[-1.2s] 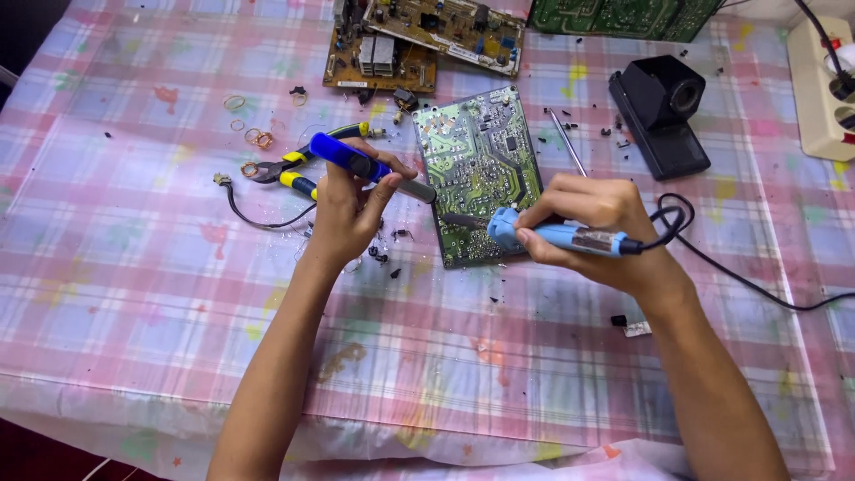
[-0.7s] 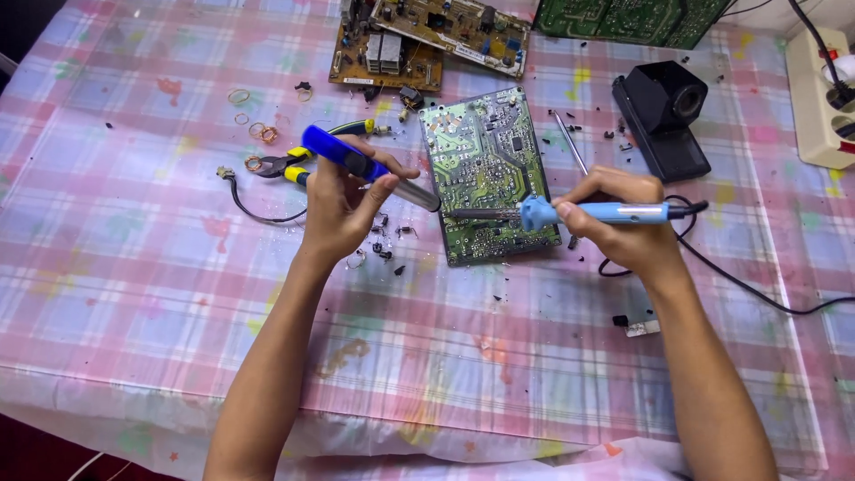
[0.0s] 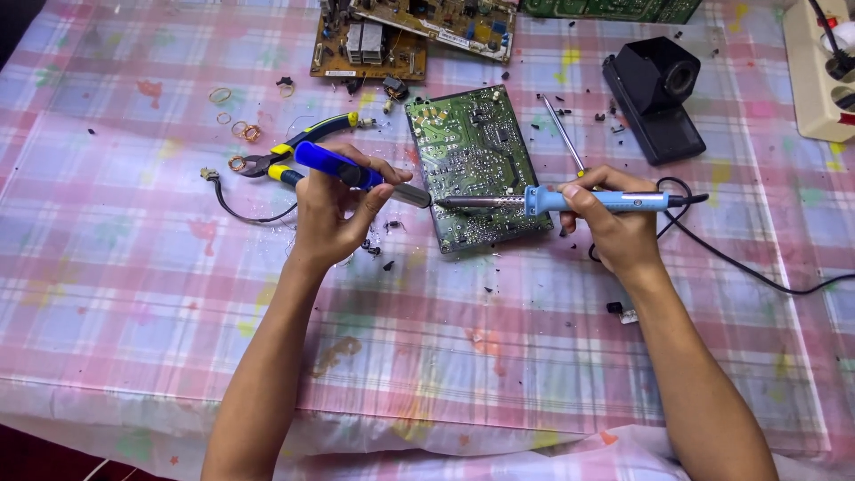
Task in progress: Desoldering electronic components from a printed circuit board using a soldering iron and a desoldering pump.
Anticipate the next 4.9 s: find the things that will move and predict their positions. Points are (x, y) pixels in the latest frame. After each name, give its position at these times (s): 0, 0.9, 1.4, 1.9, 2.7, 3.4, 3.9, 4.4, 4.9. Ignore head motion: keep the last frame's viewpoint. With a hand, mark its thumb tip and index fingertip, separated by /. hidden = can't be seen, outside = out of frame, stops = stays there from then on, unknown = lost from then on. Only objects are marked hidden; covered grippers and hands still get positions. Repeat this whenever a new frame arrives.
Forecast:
light blue soldering iron: (568, 200) (578, 196) (574, 199) (569, 199) (562, 204) (503, 157) (518, 159) (562, 191) (543, 198)
blue and silver desoldering pump: (363, 175) (384, 184) (370, 174) (370, 177) (367, 166) (353, 165) (354, 167) (357, 159) (357, 160)
left hand: (388, 186)/(366, 165) (405, 188)/(389, 173) (387, 173)/(370, 163) (393, 179)/(374, 164) (386, 169)/(367, 153) (373, 168)/(353, 150) (379, 172)/(360, 154) (376, 162)/(360, 145) (378, 162)/(360, 144)
right hand: (564, 183)/(562, 195) (578, 177)/(575, 189) (572, 181)/(571, 193) (570, 180)/(570, 192) (561, 184)/(558, 200) (477, 161)/(487, 162) (505, 155)/(511, 165) (566, 176)/(569, 189) (536, 185)/(539, 191)

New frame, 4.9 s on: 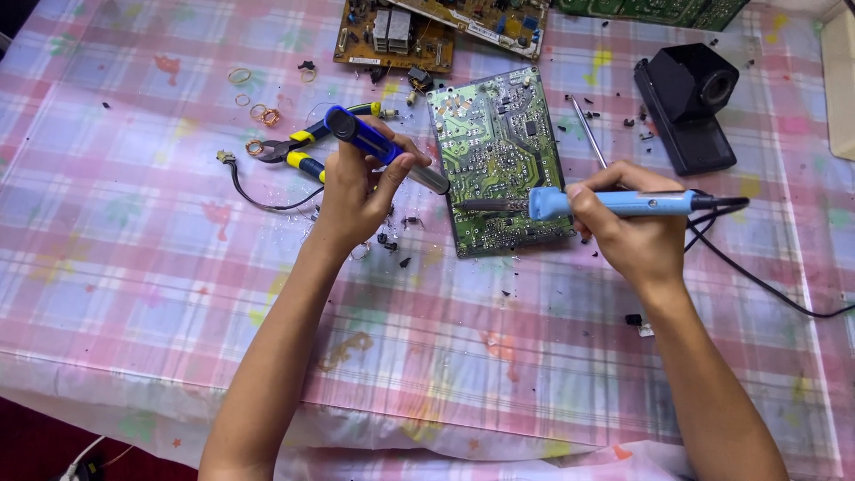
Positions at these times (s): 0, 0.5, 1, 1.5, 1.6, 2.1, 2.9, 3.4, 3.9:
light blue soldering iron: (577, 203) (550, 184) (528, 181) (592, 200) (593, 200) (590, 203) (585, 232) (585, 232) (583, 240)
right hand: (571, 189)/(573, 195) (523, 179)/(531, 176) (501, 188)/(513, 188) (591, 181)/(592, 193) (592, 181)/(595, 195) (591, 181)/(592, 200) (574, 227)/(578, 220) (579, 231)/(585, 220) (572, 237)/(582, 232)

